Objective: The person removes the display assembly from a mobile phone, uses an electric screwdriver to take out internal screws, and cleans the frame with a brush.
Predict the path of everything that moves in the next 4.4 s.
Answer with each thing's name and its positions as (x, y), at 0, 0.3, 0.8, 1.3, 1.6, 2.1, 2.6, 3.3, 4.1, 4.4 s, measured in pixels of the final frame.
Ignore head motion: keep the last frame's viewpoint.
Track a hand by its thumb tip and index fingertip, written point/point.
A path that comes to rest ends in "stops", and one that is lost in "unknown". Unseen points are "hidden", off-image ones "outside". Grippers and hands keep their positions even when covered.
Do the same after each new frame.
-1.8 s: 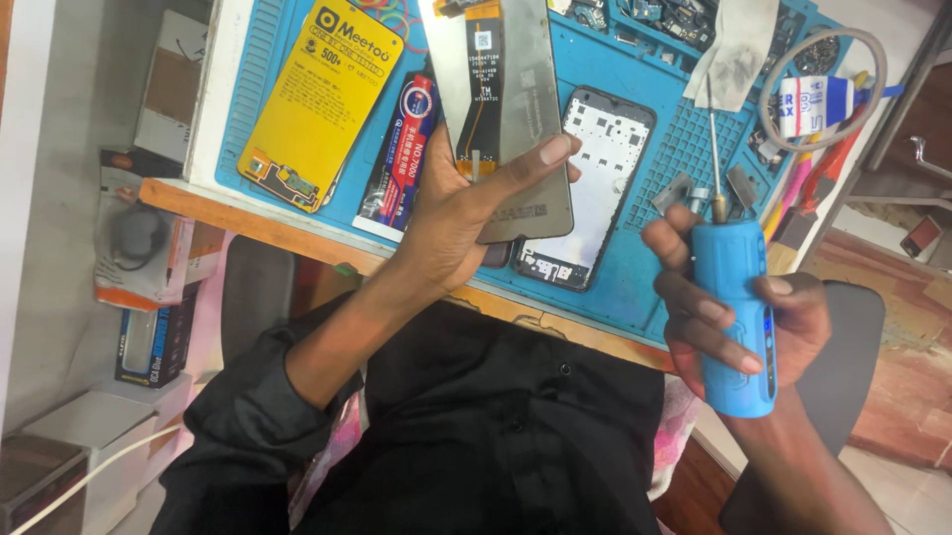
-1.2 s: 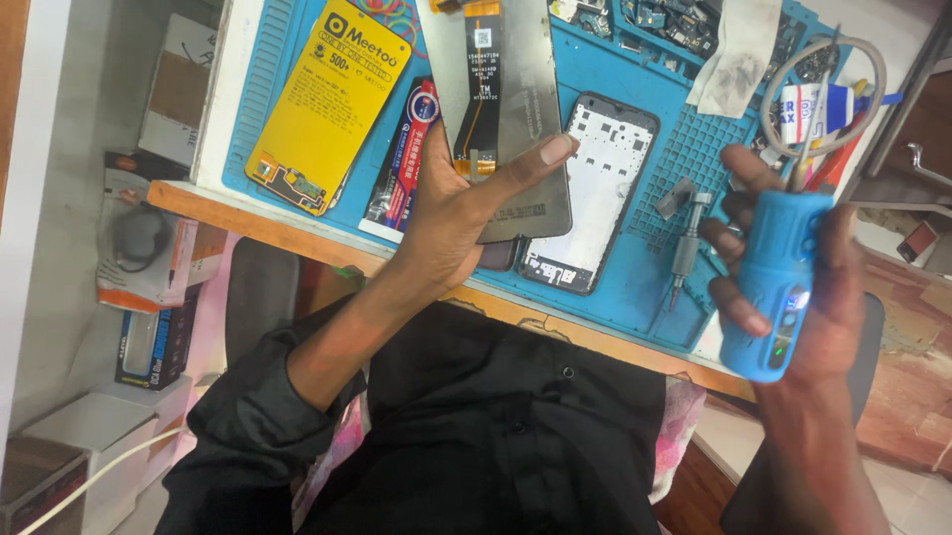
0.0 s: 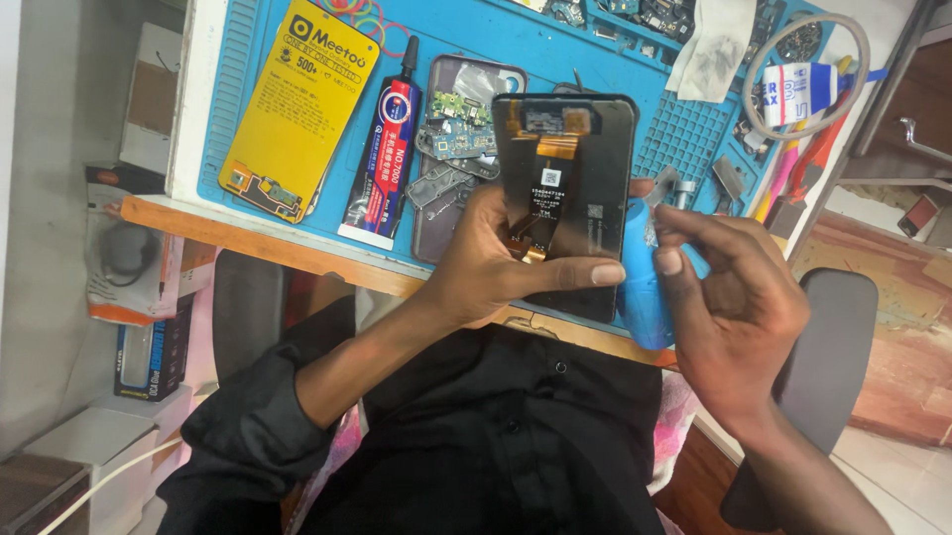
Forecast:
phone display assembly with flex cable: (568, 201) (563, 205) (551, 195) (553, 187) (528, 165) (483, 145) (462, 135) (433, 123) (420, 124) (411, 122)
blue electric screwdriver: (644, 272) (645, 278) (640, 288) (630, 271) (670, 265) (619, 320) (612, 339) (633, 355) (640, 359) (655, 361)
left hand: (606, 277)/(617, 208) (607, 278)/(617, 218) (597, 269)/(600, 229) (593, 268)/(607, 195) (536, 188)/(583, 162) (526, 170)/(530, 144) (494, 152)/(512, 127) (469, 136)/(481, 113) (458, 136)/(471, 117) (444, 130)/(458, 107)
right hand: (662, 253)/(675, 218) (663, 250)/(673, 237) (768, 166)/(766, 152) (610, 291)/(624, 203) (640, 269)/(654, 208) (600, 324)/(583, 251) (587, 331)/(568, 276) (608, 348)/(587, 297) (614, 350)/(594, 302) (622, 351)/(606, 297)

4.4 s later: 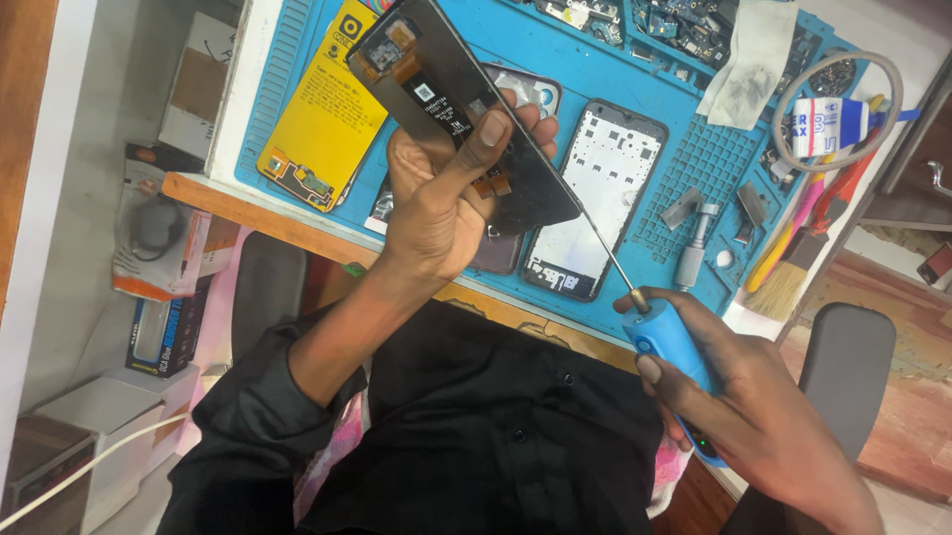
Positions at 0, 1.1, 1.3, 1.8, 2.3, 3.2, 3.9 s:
phone display assembly with flex cable: (463, 119) (542, 178) (548, 186) (563, 207) (570, 218) (571, 224) (551, 188)
blue electric screwdriver: (680, 372) (654, 351) (657, 349) (661, 346) (675, 341) (683, 327) (690, 296)
left hand: (495, 129)/(509, 107) (580, 208)/(594, 184) (590, 220)/(608, 199) (602, 243)/(617, 218) (610, 257)/(631, 229) (596, 245)/(630, 176) (483, 103)/(574, 68)
right hand: (644, 360)/(630, 307) (626, 348)/(624, 266) (626, 347)/(631, 263) (628, 345)/(647, 257) (641, 342)/(666, 248) (651, 329)/(670, 237) (657, 316)/(664, 235)

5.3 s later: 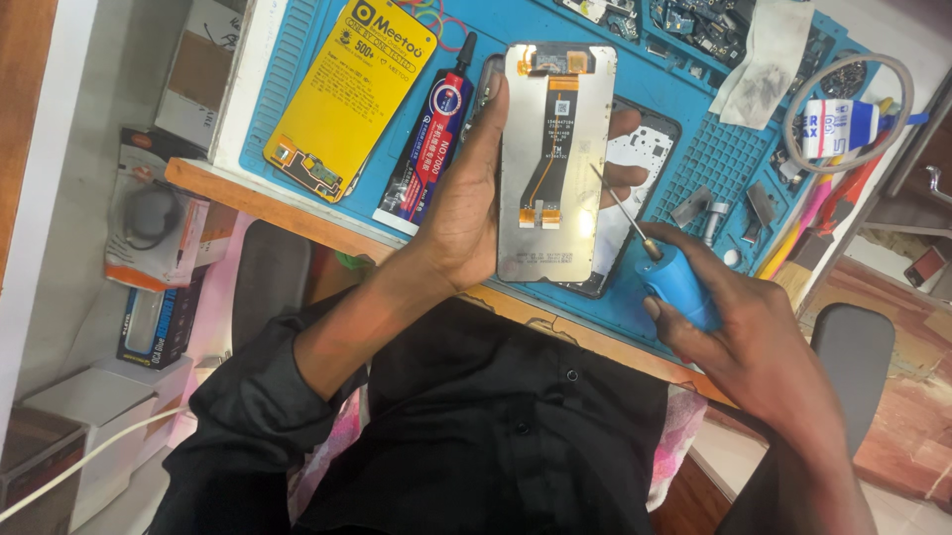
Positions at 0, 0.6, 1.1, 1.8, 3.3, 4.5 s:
phone display assembly with flex cable: (553, 163) (539, 153) (548, 166) (579, 233) (512, 154) (513, 158)
blue electric screwdriver: (681, 293) (648, 319) (625, 327) (635, 325) (718, 288) (707, 155)
phone frame with silver plate: (625, 201) (625, 201) (625, 201) (625, 201) (625, 201) (594, 212)
left hand: (488, 88)/(594, 91) (461, 77)/(564, 73) (465, 95)/(552, 47) (563, 143)/(646, 174) (509, 98)/(489, 22) (533, 120)/(524, 90)
right hand: (649, 312)/(654, 234) (630, 354)/(612, 275) (609, 358)/(599, 281) (624, 355)/(614, 296) (731, 240)/(688, 201) (639, 203)/(705, 111)

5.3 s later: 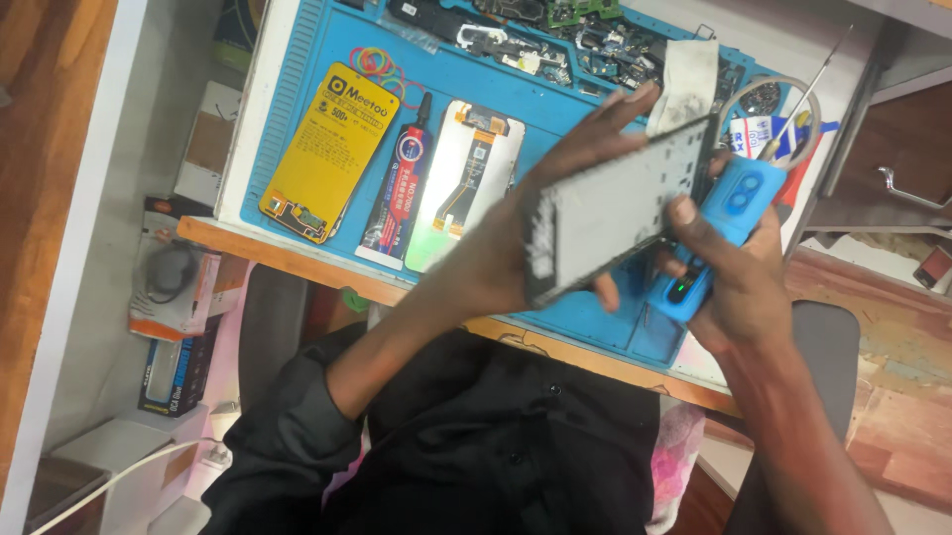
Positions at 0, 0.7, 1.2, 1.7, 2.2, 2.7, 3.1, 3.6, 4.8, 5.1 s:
blue electric screwdriver: (718, 233) (594, 278) (586, 255) (586, 255) (586, 255) (586, 255) (586, 255) (586, 255) (589, 353) (570, 371)
phone frame with silver plate: (617, 211) (522, 149) (584, 173) (689, 245) (728, 289) (715, 290) (696, 280) (602, 192) (451, 126) (427, 128)
red-handled cleaning brush: (791, 186) (791, 186) (766, 241) (903, 347) (879, 417) outside (882, 407) (829, 247) (748, 254) (748, 254)
left hand: (620, 302)/(616, 122) (432, 116)/(578, 87) (508, 124)/(633, 139) (658, 170)/(749, 201) (713, 219)/(786, 262) (699, 213)/(784, 248) (666, 208)/(747, 253) (543, 114)/(669, 130) (369, 99)/(471, 47) (342, 105)/(445, 35)
right hand: (680, 211)/(705, 172) (561, 276)/(601, 224) (744, 270)/(787, 251) (842, 336)/(849, 303) (848, 318)/(860, 298) (874, 320)/(890, 306) (875, 288)/(876, 267) (805, 267)/(820, 260) (574, 344)/(552, 306) (554, 350)/(528, 295)

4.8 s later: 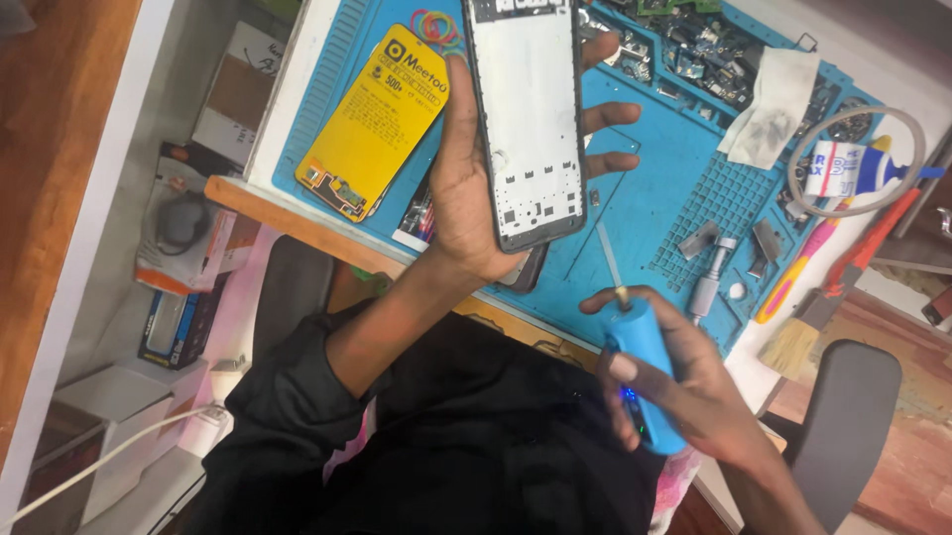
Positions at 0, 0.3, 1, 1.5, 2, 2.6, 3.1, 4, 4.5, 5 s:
blue electric screwdriver: (646, 372) (624, 388) (621, 366) (621, 369) (629, 363) (634, 355) (637, 351) (652, 328) (663, 313) (663, 298)
phone frame with silver plate: (528, 111) (503, 111) (543, 135) (541, 148) (539, 150) (558, 164) (571, 176) (563, 180) stops
left hand: (443, 72)/(562, 26) (415, 76)/(538, 9) (463, 97)/(570, 67) (469, 131)/(569, 69) (469, 116)/(571, 72) (501, 122)/(588, 84) (515, 143)/(610, 106) (625, 217)/(622, 142) (622, 213)/(612, 152) (623, 211)/(613, 147)
right hand: (620, 356)/(597, 312) (600, 361)/(572, 297) (591, 339)/(582, 284) (590, 341)/(585, 281) (593, 338)/(586, 281) (601, 330)/(604, 268) (605, 326)/(609, 265) (623, 324)/(629, 262) (628, 318)/(645, 248) (633, 307)/(659, 232)

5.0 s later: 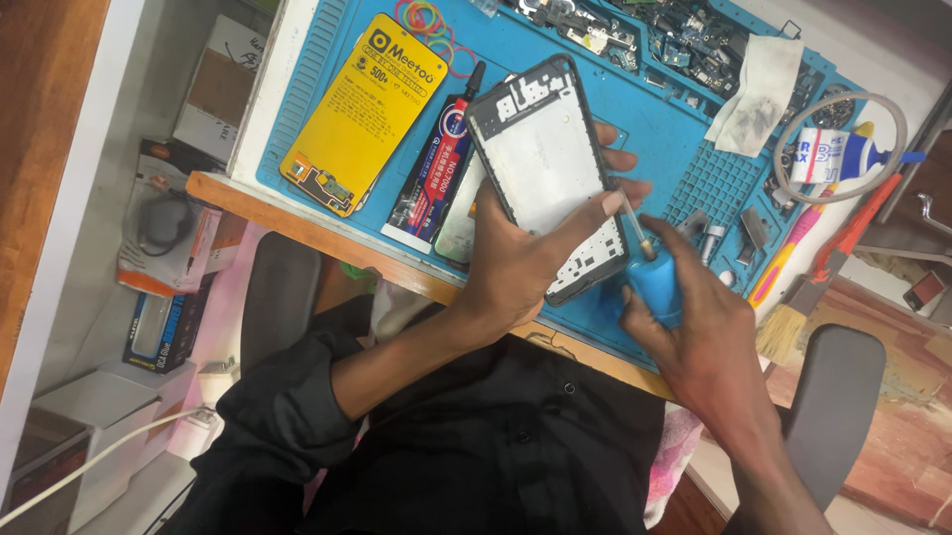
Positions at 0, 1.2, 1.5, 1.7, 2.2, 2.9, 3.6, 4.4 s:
blue electric screwdriver: (654, 290) (646, 292) (649, 288) (652, 287) (656, 290) (658, 291) (658, 297) (674, 330)
phone frame with silver plate: (547, 175) (550, 174) (567, 187) (575, 191) (584, 198) (590, 200) (577, 193) (556, 188)
left hand: (613, 201)/(603, 136) (609, 203)/(606, 139) (618, 216)/(618, 153) (623, 221)/(625, 161) (620, 220)/(627, 163) (623, 223)/(635, 171) (616, 211)/(625, 153) (612, 234)/(635, 165)
right hand: (625, 299)/(650, 223) (617, 300)/(639, 225) (623, 294)/(653, 220) (626, 291)/(658, 221) (628, 294)/(655, 226) (634, 294)/(658, 228) (633, 302)/(652, 234) (633, 336)/(660, 253)

